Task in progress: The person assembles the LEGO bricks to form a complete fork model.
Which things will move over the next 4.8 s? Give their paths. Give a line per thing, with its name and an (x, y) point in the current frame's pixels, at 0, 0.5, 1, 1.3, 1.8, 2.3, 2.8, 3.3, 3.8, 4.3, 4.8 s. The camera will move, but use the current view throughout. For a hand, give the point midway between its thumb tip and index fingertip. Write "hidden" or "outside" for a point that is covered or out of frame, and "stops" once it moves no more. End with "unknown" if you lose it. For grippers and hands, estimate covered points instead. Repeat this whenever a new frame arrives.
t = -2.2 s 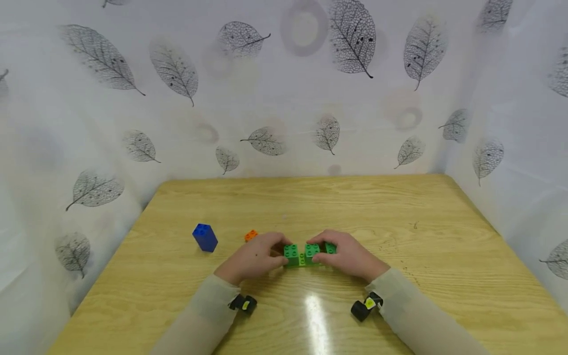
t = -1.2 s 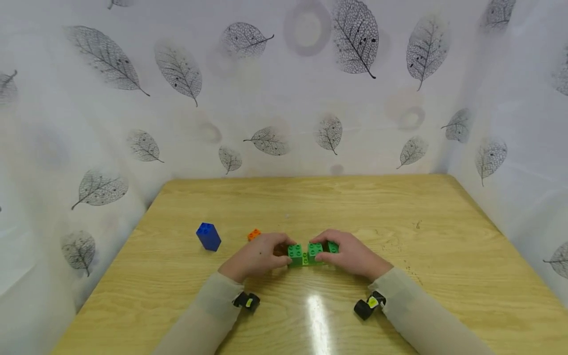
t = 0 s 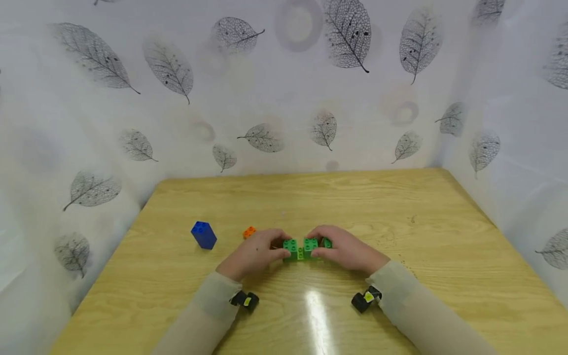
orange flat LEGO brick: (250, 233) (250, 233) (250, 233) (256, 240) (263, 243) (277, 247) (299, 255) (304, 261) stops
left hand: (291, 249) (281, 235) (261, 227) (257, 236) (259, 240) (273, 243) (293, 247) (295, 243) (291, 248) stops

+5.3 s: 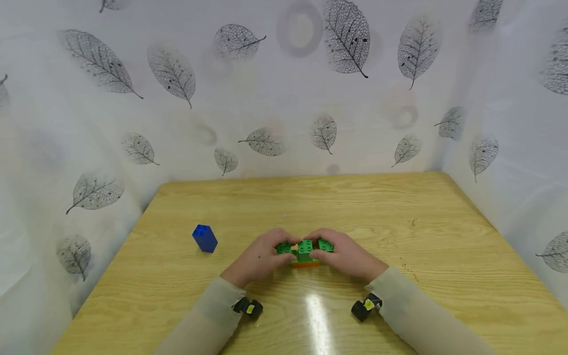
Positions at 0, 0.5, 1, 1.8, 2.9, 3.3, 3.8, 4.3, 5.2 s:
green LEGO three-prong assembly: (304, 251) (304, 253) (305, 252) (308, 252) (308, 251) (308, 251) (309, 248) (311, 241) (317, 229)
orange flat LEGO brick: (305, 264) (305, 264) (305, 264) (308, 265) (309, 265) (308, 265) (309, 263) (311, 256) (314, 246)
tall blue LEGO block: (205, 239) (205, 239) (205, 239) (205, 239) (206, 240) (207, 240) (219, 242) (247, 249) (297, 256)
left hand: (299, 250) (299, 252) (296, 251) (292, 241) (204, 229) (203, 231) (218, 236) (247, 244) (301, 247)
right hand: (306, 247) (307, 250) (307, 248) (310, 248) (310, 248) (310, 248) (311, 243) (314, 237) (319, 226)

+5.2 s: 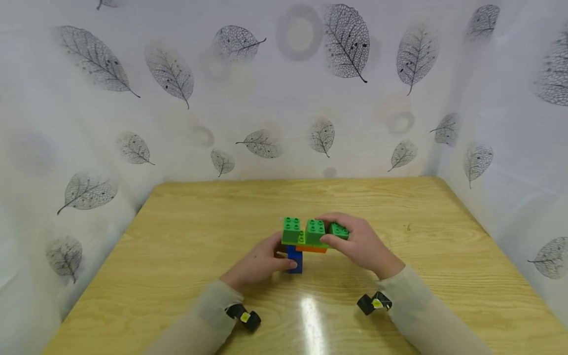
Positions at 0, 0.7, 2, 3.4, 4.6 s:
green LEGO three-prong assembly: (315, 233) (314, 234) (312, 242) (316, 235) (308, 242)
tall blue LEGO block: (295, 259) (310, 264) (311, 267) (314, 276) (311, 281)
left hand: (298, 251) (311, 250) (296, 240) (295, 238) (288, 242)
right hand: (317, 230) (316, 231) (318, 241) (322, 230) (322, 242)

